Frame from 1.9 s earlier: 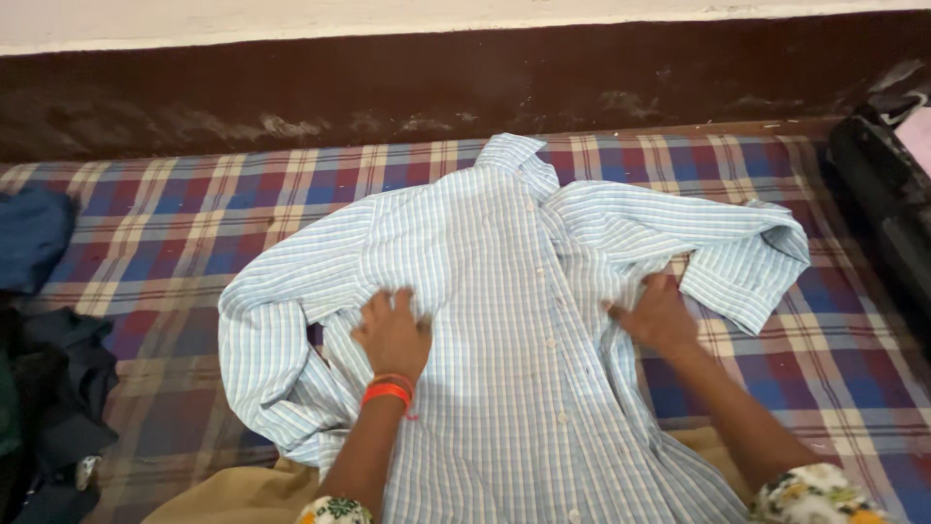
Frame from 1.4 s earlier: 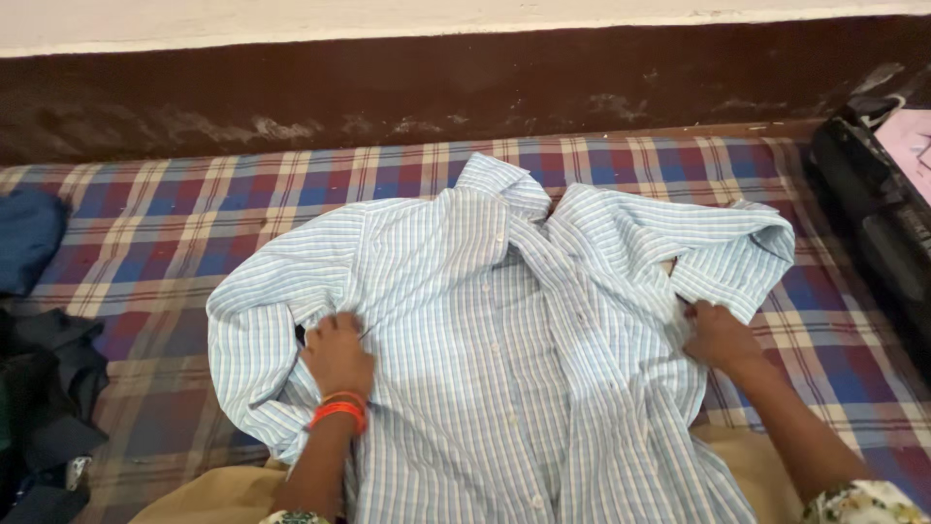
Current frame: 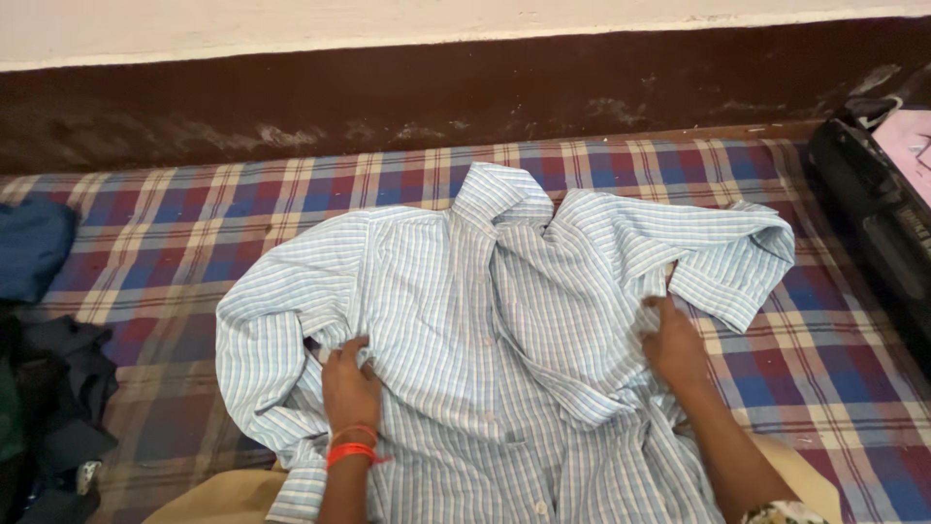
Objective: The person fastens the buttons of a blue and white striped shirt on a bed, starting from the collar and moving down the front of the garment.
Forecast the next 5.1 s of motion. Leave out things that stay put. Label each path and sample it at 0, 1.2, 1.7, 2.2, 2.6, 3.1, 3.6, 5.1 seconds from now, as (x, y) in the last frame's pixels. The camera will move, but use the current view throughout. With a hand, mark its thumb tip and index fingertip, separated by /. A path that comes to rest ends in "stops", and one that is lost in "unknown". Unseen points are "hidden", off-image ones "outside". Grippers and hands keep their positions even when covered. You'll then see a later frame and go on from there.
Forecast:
blue and white striped shirt: (509, 371) (503, 379) (504, 383) (499, 380) (496, 409) (498, 414) (494, 420) (488, 413)
left hand: (366, 366)/(359, 339) (397, 322)/(384, 286) (388, 324)/(372, 296) (341, 368)/(342, 343) (335, 410)/(324, 408) (462, 343)/(451, 300) (458, 343)/(445, 304) (458, 339)/(443, 302)
right hand: (644, 333)/(649, 300) (688, 252)/(718, 242) (630, 316)/(653, 278) (657, 339)/(658, 306) (685, 391)/(668, 365) (525, 284)/(517, 256) (508, 269)/(515, 254) (500, 346)/(502, 314)

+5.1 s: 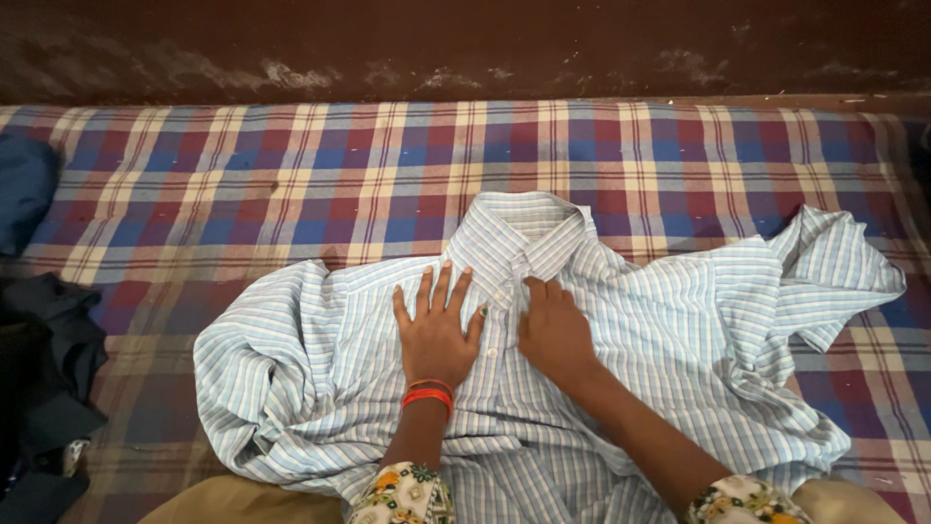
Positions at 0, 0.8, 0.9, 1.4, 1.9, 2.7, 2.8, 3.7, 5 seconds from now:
left hand: (482, 309)/(466, 269) (485, 309)/(486, 277) (474, 316)/(493, 282) (495, 289)/(488, 284) (498, 289)/(494, 288) (506, 290)/(507, 288) stops
right hand: (525, 316)/(528, 282) (519, 318)/(545, 312) (522, 317)/(548, 312) (512, 298)/(521, 284) (525, 292)/(531, 284) (523, 294)/(522, 290) (523, 295)/(521, 291) (521, 298)/(520, 295) (518, 302)/(512, 295)

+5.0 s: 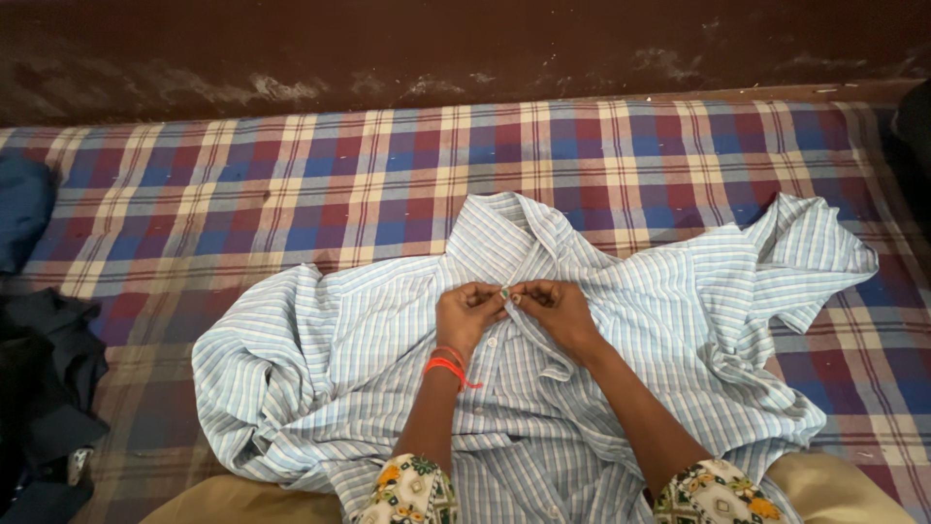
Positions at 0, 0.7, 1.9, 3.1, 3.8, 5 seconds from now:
left hand: (503, 294)/(503, 291) (496, 298)/(493, 295) (493, 299)/(473, 285) (495, 303)/(470, 282) (498, 303)/(475, 287) (497, 343)/(497, 331)
right hand: (517, 301)/(511, 294) (514, 304)/(510, 296) (514, 307)/(512, 297) (518, 306)/(515, 295) (513, 298)/(515, 299) (541, 347)/(544, 325)

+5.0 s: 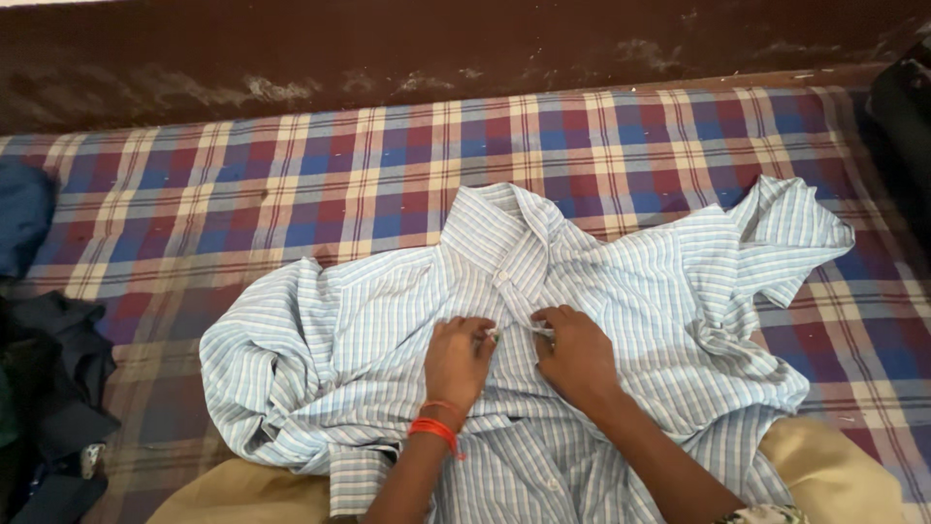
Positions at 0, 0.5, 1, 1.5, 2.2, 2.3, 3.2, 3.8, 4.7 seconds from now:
left hand: (491, 340)/(490, 328) (501, 333)/(502, 333) (507, 333)/(513, 330) (506, 331)/(508, 326) (510, 324)/(506, 323) (508, 326)/(506, 325) (500, 329)/(462, 308) (503, 327)/(461, 304) (501, 325)/(457, 301)
right hand: (534, 343)/(537, 321) (564, 307)/(568, 308) (527, 334)/(524, 329) (526, 335)/(519, 332) (520, 330)/(517, 326) (519, 331)/(517, 326) (516, 335)/(517, 323) (522, 326)/(523, 317) (521, 331)/(520, 315)

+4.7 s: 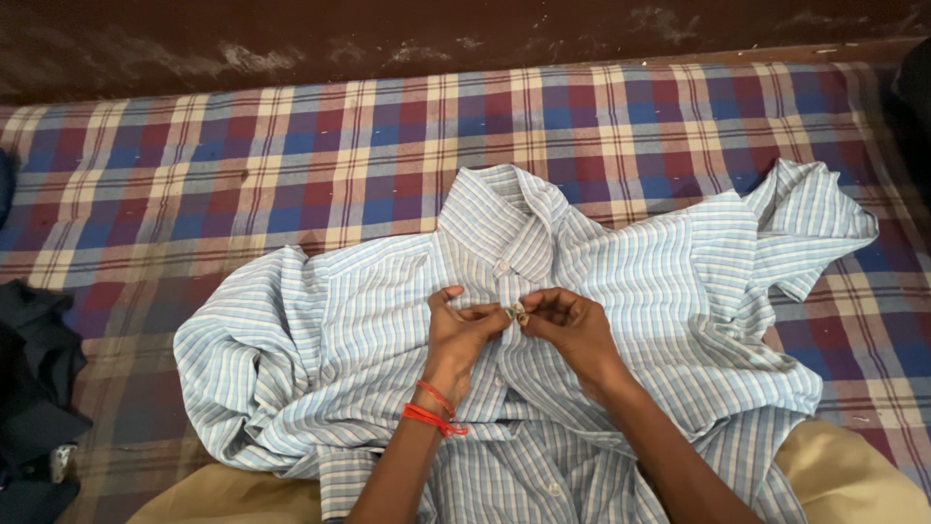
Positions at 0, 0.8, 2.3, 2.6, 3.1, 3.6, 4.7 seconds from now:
blue and white striped shirt: (506, 370) (508, 369) (514, 369) (515, 369) (519, 347) (532, 344) (540, 347)
left hand: (506, 315)/(461, 290) (514, 315)/(463, 272) (439, 311)/(415, 278) (461, 325)/(461, 287) (481, 251)/(450, 204) (526, 247)/(502, 205) (529, 181)/(505, 172)
right hand: (526, 321)/(525, 306) (524, 324)/(531, 312) (592, 286)/(594, 275) (528, 232)/(566, 191) (568, 215)/(563, 201) (627, 213)/(616, 192) (647, 187)/(641, 184)

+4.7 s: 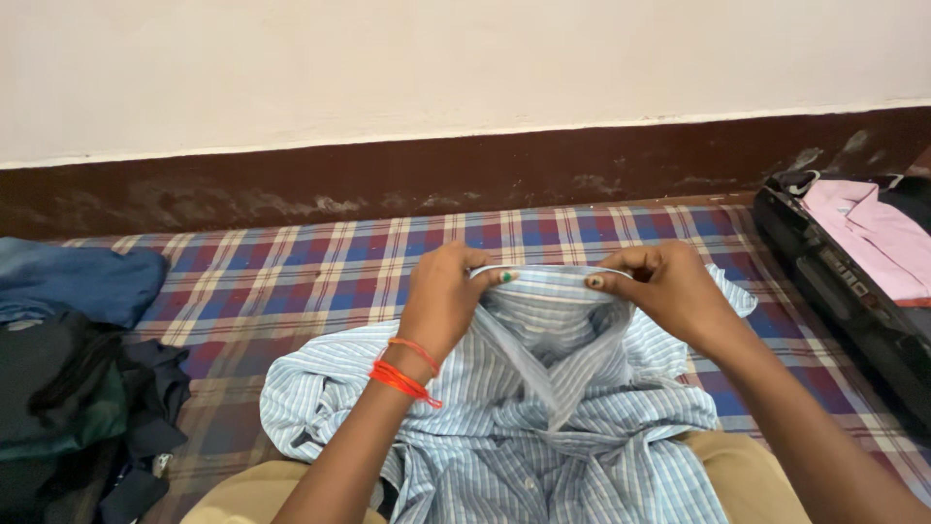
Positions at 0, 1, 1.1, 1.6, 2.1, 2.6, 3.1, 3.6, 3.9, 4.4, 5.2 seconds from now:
left hand: (508, 274)/(492, 269) (480, 307)/(481, 318) (470, 302)/(479, 316) (479, 335)/(473, 339) (448, 300)/(463, 294) (502, 337)/(497, 325) (476, 318)/(481, 313) (484, 342)/(486, 338) (451, 304)/(450, 327) (454, 311)/(462, 328) (467, 301)/(474, 312)
right hand: (596, 280)/(594, 279) (617, 271)/(622, 297) (614, 271)/(629, 307) (627, 264)/(605, 290) (586, 342)/(595, 362) (613, 285)/(603, 300) (603, 330)/(602, 330) (621, 319)/(619, 316) (625, 322)/(605, 313) (632, 311)/(609, 310) (618, 315)/(621, 325)

